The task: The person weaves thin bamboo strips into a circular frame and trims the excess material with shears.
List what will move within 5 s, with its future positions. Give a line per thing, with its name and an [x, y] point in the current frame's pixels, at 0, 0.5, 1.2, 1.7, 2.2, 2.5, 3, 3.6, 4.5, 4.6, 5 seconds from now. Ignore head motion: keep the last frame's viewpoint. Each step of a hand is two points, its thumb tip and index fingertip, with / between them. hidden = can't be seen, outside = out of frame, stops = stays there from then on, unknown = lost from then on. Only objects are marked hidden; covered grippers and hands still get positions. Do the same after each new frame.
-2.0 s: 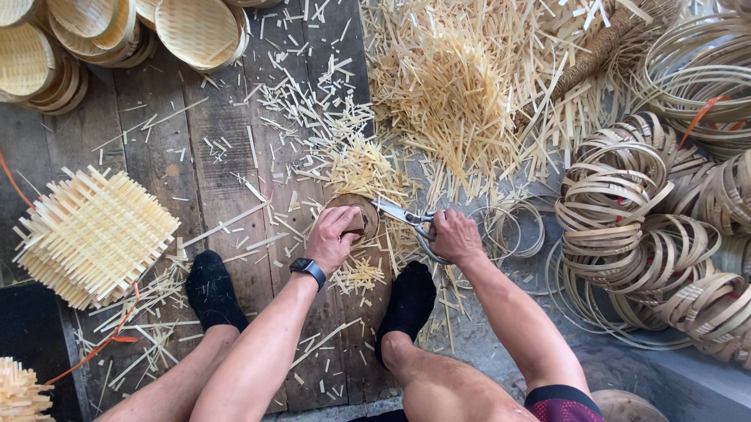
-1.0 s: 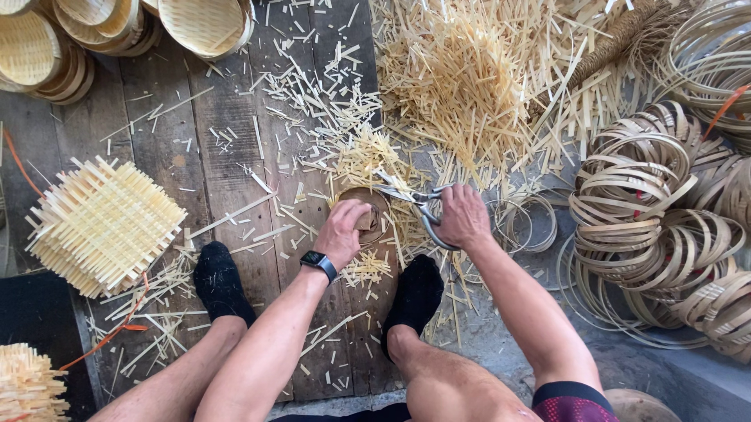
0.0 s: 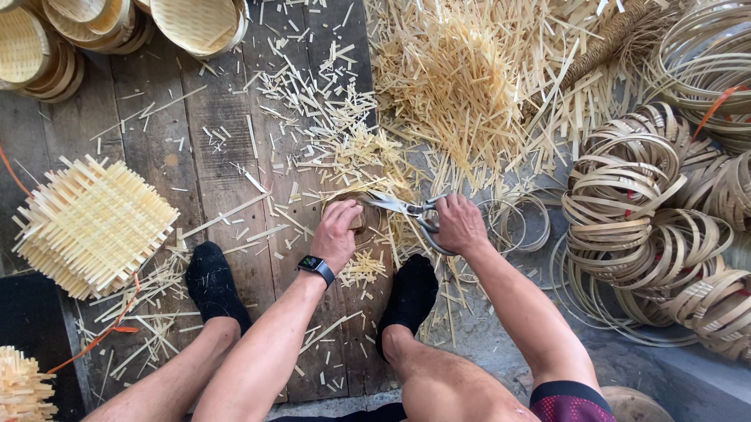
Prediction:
metal shears: [414, 212] [411, 211] [411, 209] [448, 176] stops
round wooden mold with block handle: [357, 216] [351, 219] [358, 221] [363, 229] [363, 229] [363, 229] [373, 234] [368, 250] [352, 237] [355, 240] [350, 225]
round woven bamboo tray with rim: [357, 209] [353, 214] [357, 214] [361, 223] [365, 239] [362, 228] [362, 230] [368, 230] [77, 6] stops
left hand: [345, 228]/[359, 209] [363, 230]/[353, 204] [346, 227]/[370, 214] [341, 207]/[328, 194] [349, 220]/[341, 215] [337, 225]/[344, 225] [346, 230]/[349, 238] [351, 220]/[355, 217] [341, 223]/[355, 234] [342, 223]/[342, 221] [179, 222]/[158, 204]
right hand: [429, 219]/[445, 207] [421, 223]/[443, 204] [428, 217]/[442, 211] [413, 210]/[424, 199] [385, 215]/[387, 219] [386, 234]/[387, 237] [390, 230]/[395, 240] [373, 239]/[373, 249] [383, 223]/[364, 229] [376, 221]/[372, 220] [382, 229]/[378, 238]

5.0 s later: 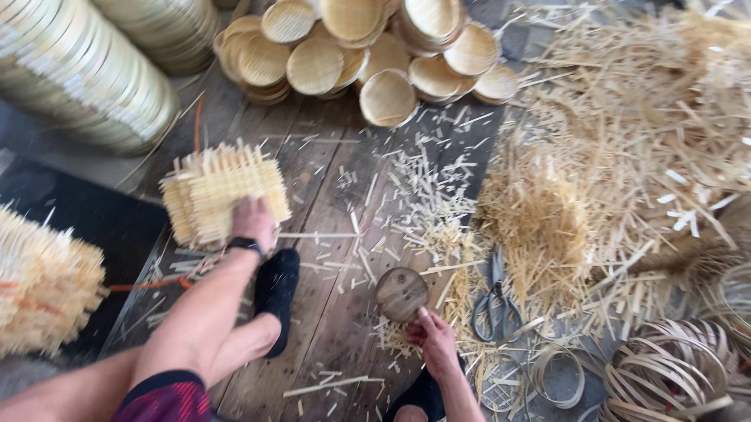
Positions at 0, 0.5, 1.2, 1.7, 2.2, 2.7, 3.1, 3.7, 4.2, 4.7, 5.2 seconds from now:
woven bamboo mat: [232, 190] [246, 190] [322, 182] [401, 293] [398, 295] [394, 286] [405, 296] stops
thin bamboo ring: hidden hidden hidden [516, 339] [516, 339] [524, 326] [525, 345] [540, 421] [448, 401] [419, 294] [407, 308]
left hand: [268, 223]/[263, 203] [259, 206]/[256, 202] [316, 210]/[319, 208] [373, 283]/[361, 263] [369, 290]/[367, 280] [364, 282]/[346, 257] [366, 253]/[355, 236] [491, 320]/[503, 313] [428, 248]/[423, 307] [393, 229]/[398, 246] [411, 256]/[400, 265]
right hand: [423, 312]/[414, 318] [425, 313]/[418, 321] [433, 313]/[420, 315] [421, 307]/[420, 305] [420, 306]/[422, 302] [523, 330]/[530, 325] [550, 342]/[552, 340] [537, 357]/[554, 339] [428, 315]/[434, 311] [475, 274]/[450, 275] [448, 270]/[452, 304]

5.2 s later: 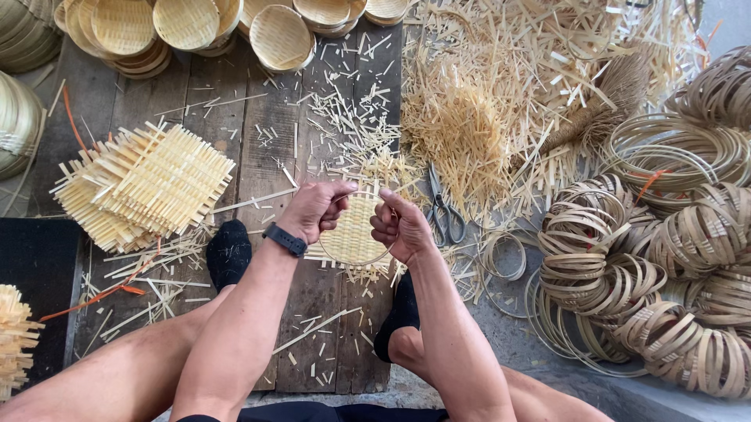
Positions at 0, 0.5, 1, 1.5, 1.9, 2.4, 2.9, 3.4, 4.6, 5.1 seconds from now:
metal shears: [441, 204] [441, 204] [441, 204] [441, 204] [441, 204] [441, 204] [441, 204] [441, 204] [429, 217] [424, 232]
woven bamboo mat: [351, 229] [351, 229] [351, 229] [356, 224] [358, 222] [355, 220] [370, 230] [366, 222] [356, 228] [352, 217]
thin bamboo ring: [356, 229] [359, 214] [356, 223] [356, 227] [358, 225] [355, 229] [369, 233] [365, 225] [355, 233] [352, 223]
left hand: [349, 187]/[341, 198] [332, 188]/[330, 189] [331, 220]/[328, 219] [333, 222]/[327, 220] [333, 222]/[328, 216] [331, 222]/[327, 216] [371, 203]/[372, 200] [370, 200]/[362, 206] [347, 255]/[354, 229] [349, 240]/[365, 219]
right hand: [384, 189]/[395, 217] [387, 208]/[385, 208] [383, 223]/[386, 220] [383, 226]/[388, 221] [385, 225]/[388, 220] [381, 227]/[385, 224] [358, 250]/[355, 267] [384, 218]/[388, 228] [435, 250]/[444, 241] [422, 257]/[429, 248]

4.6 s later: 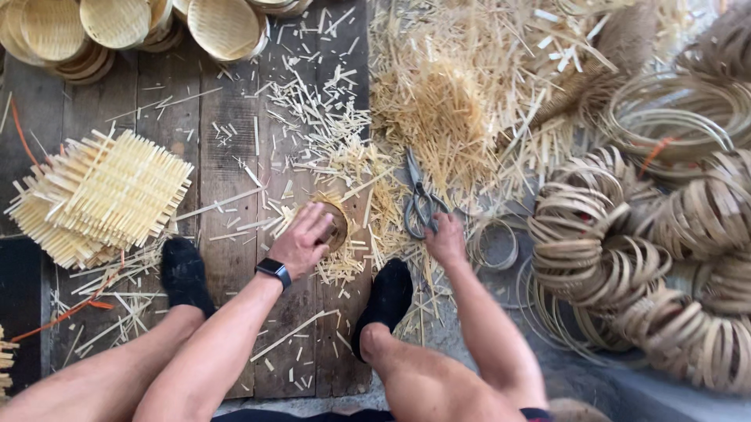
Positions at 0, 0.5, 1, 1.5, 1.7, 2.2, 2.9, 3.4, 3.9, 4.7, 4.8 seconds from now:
metal shears: [419, 193] [415, 209] [395, 224] [391, 219] [391, 218] [409, 215] [389, 215] [392, 220] [393, 218] [395, 220] [389, 218]
round wooden mold with block handle: [327, 226] [325, 218] [334, 207] [346, 218] [343, 217] [336, 215] [344, 213] [341, 218] [339, 216] [343, 223] [346, 226]
woven bamboo mat: [325, 220] [322, 213] [332, 201] [346, 211] [343, 209] [337, 208] [344, 207] [340, 212] [338, 210] [342, 218] [344, 220]
thin bamboo ring: [325, 225] [323, 219] [333, 206] [345, 217] [343, 215] [337, 214] [344, 213] [340, 218] [338, 216] [341, 222] [343, 224]
left hand: [324, 245]/[329, 217] [326, 229]/[341, 206] [334, 221]/[337, 199] [332, 223]/[341, 200] [334, 228]/[339, 200] [348, 225]/[342, 197] [346, 227]/[345, 203] [342, 225]/[339, 195] [350, 231]/[343, 204] [337, 235]/[347, 207] [337, 237]/[355, 214]
right hand: [422, 231]/[433, 222] [410, 239]/[419, 228] [386, 237]/[409, 226] [401, 233]/[419, 223] [411, 224]/[418, 221] [416, 225]/[431, 216] [403, 226]/[417, 216] [403, 226]/[419, 216] [401, 232]/[421, 218] [406, 231]/[424, 216] [398, 233]/[419, 218]

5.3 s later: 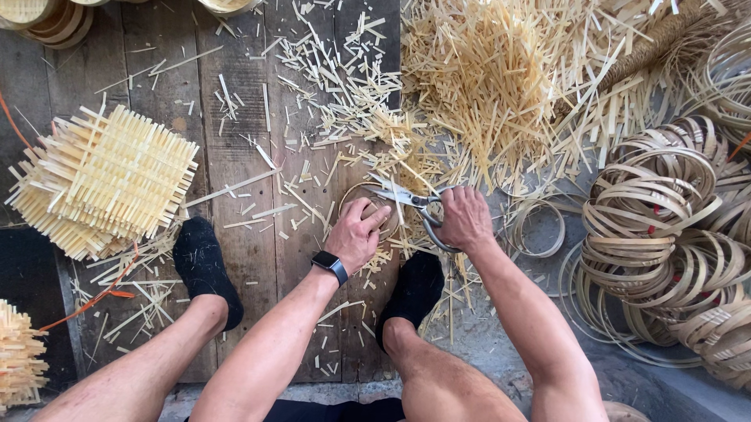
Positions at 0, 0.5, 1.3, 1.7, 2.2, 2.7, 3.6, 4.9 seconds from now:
metal shears: [419, 203] [468, 185] stops
round wooden mold with block handle: [368, 213] [370, 219] [379, 215] [377, 215] [370, 228] [394, 221] [362, 209] hidden
woven bamboo mat: [367, 207] [370, 216] [379, 217] [376, 215] [361, 214] outside outside outside
thin bamboo ring: [367, 211] [370, 216] [379, 217] [376, 215] [361, 214] outside outside outside
woven bamboo mat: [135, 168] [135, 168] [135, 168] [135, 168] [135, 168] [135, 168] [137, 157] [363, 208]
left hand: [375, 232]/[389, 211] [349, 194]/[338, 179] [352, 210]/[346, 213] [358, 225]/[365, 224] [348, 197]/[356, 201] [93, 79]/[161, 81] [179, 197]/[153, 183] [332, 212]/[327, 203]
right hand: [435, 217]/[453, 204] [451, 215]/[469, 200] [405, 224]/[403, 229] [400, 223]/[402, 229] [368, 231]/[379, 228] [412, 217]/[404, 222] [383, 213]/[377, 214] [390, 214]/[393, 209]

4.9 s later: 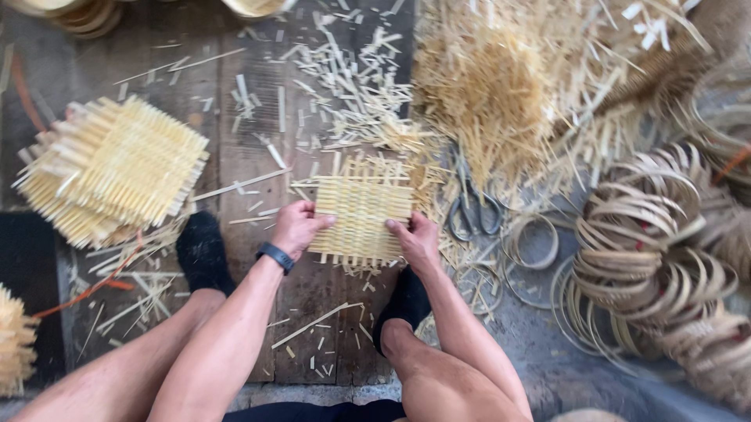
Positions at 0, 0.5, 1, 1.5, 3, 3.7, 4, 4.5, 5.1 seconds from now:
woven bamboo mat: [360, 216] [345, 215] [366, 212] [366, 212] [366, 212] [366, 212] [366, 212] [366, 212] [362, 201]
thin bamboo ring: hidden [510, 246] [498, 238] [421, 314] [347, 227] [339, 202] [357, 206] [362, 204] [363, 207]
left hand: [331, 218]/[326, 208] [323, 217]/[309, 201] [397, 228]/[402, 205] [387, 202]/[382, 246] [322, 177]/[314, 198] [292, 167]/[298, 185] [324, 187]/[322, 182] [332, 195]/[330, 191] [335, 198]/[331, 192]
right hand: [388, 222]/[390, 217] [490, 240]/[500, 233] [502, 247]/[500, 240] [401, 262]/[398, 247] [389, 176]/[402, 211] [391, 191]/[377, 194] [394, 203]/[399, 198] stops

